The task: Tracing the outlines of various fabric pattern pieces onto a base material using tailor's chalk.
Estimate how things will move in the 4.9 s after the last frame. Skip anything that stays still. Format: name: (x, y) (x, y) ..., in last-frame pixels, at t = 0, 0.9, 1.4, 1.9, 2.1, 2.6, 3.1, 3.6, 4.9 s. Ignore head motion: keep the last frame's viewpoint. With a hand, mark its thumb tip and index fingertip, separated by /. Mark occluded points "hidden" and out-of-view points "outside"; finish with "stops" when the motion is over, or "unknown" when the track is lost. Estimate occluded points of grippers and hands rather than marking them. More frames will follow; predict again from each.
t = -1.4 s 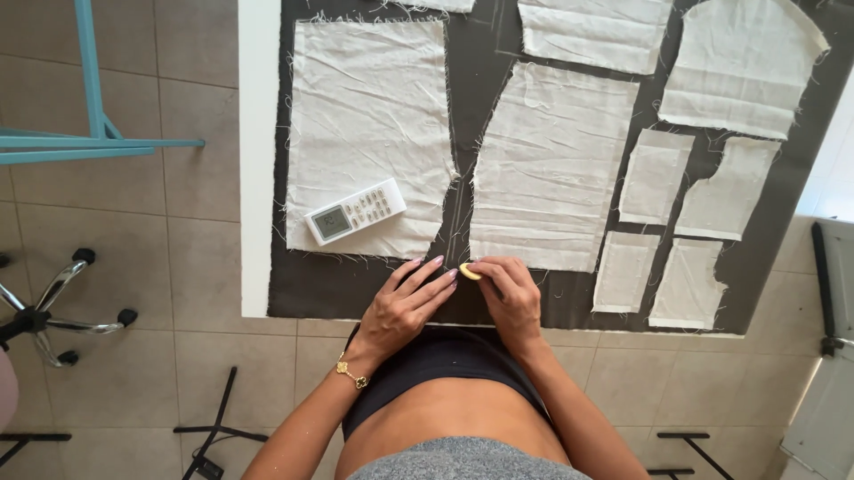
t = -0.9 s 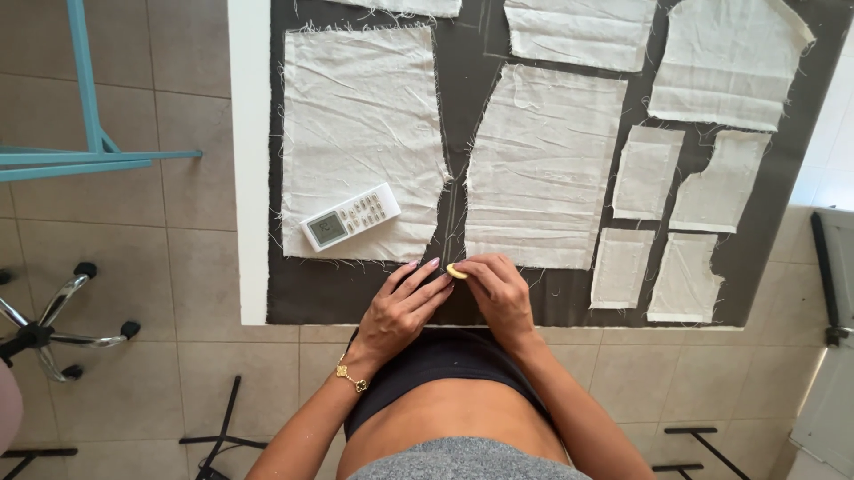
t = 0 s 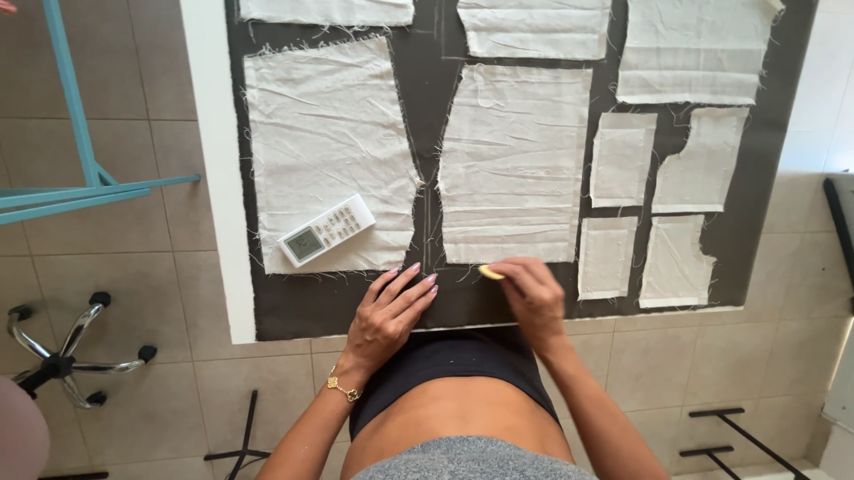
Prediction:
yellow tailor's chalk: (490, 272) (543, 274) (533, 275) (566, 274) (565, 275) (594, 270) (665, 261) (658, 311) (453, 299)
small rectangular white fabric piece: (606, 257) (606, 257) (606, 257) (606, 257) (606, 257) (606, 257) (606, 257) (627, 304) (413, 303)
left hand: (427, 301)/(438, 290) (445, 309)/(456, 299) (466, 307)/(477, 296) (469, 308)/(481, 297) (470, 307)/(482, 297) (510, 310)/(525, 301) (579, 273)/(591, 250) (629, 278)/(631, 275) (376, 300)/(361, 272)
right hand: (496, 274)/(488, 270) (550, 274)/(542, 271) (542, 273)/(534, 272) (571, 274)/(565, 272) (574, 274)/(569, 273) (589, 272)/(600, 273) (655, 263)/(667, 262) (649, 317)/(649, 307) (449, 308)/(456, 301)

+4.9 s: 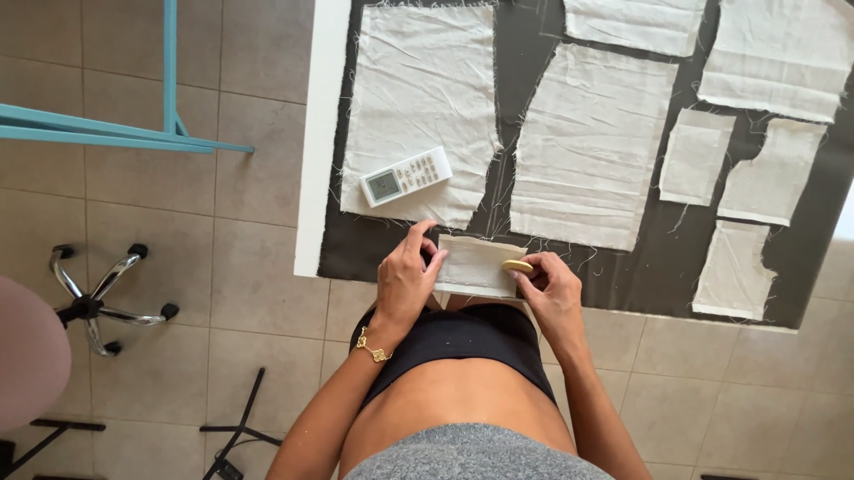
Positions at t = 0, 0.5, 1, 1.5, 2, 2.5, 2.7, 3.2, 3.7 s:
yellow tailor's chalk: (518, 265) (516, 264) (543, 276) (590, 299) (586, 306) (720, 247) (708, 237) (699, 241) (766, 256)
small rectangular white fabric piece: (476, 265) (479, 266) (489, 271) (487, 263) (548, 265) (688, 255) (677, 253) (676, 258) (687, 257)
left hand: (443, 254)/(435, 224) (446, 253)/(439, 225) (453, 256)/(443, 234) (460, 259)/(444, 241) (547, 277)/(553, 275) (671, 252)/(669, 220) (666, 249)/(657, 215) (676, 252)/(665, 223) (661, 276)/(667, 272)
right hand: (513, 273)/(521, 267) (511, 270)/(520, 264) (543, 282)/(543, 270) (588, 304)/(592, 298) (584, 304)/(589, 299) (714, 256)/(720, 246) (703, 247)/(711, 239) (697, 249)/(707, 245) (761, 264)/(768, 274)

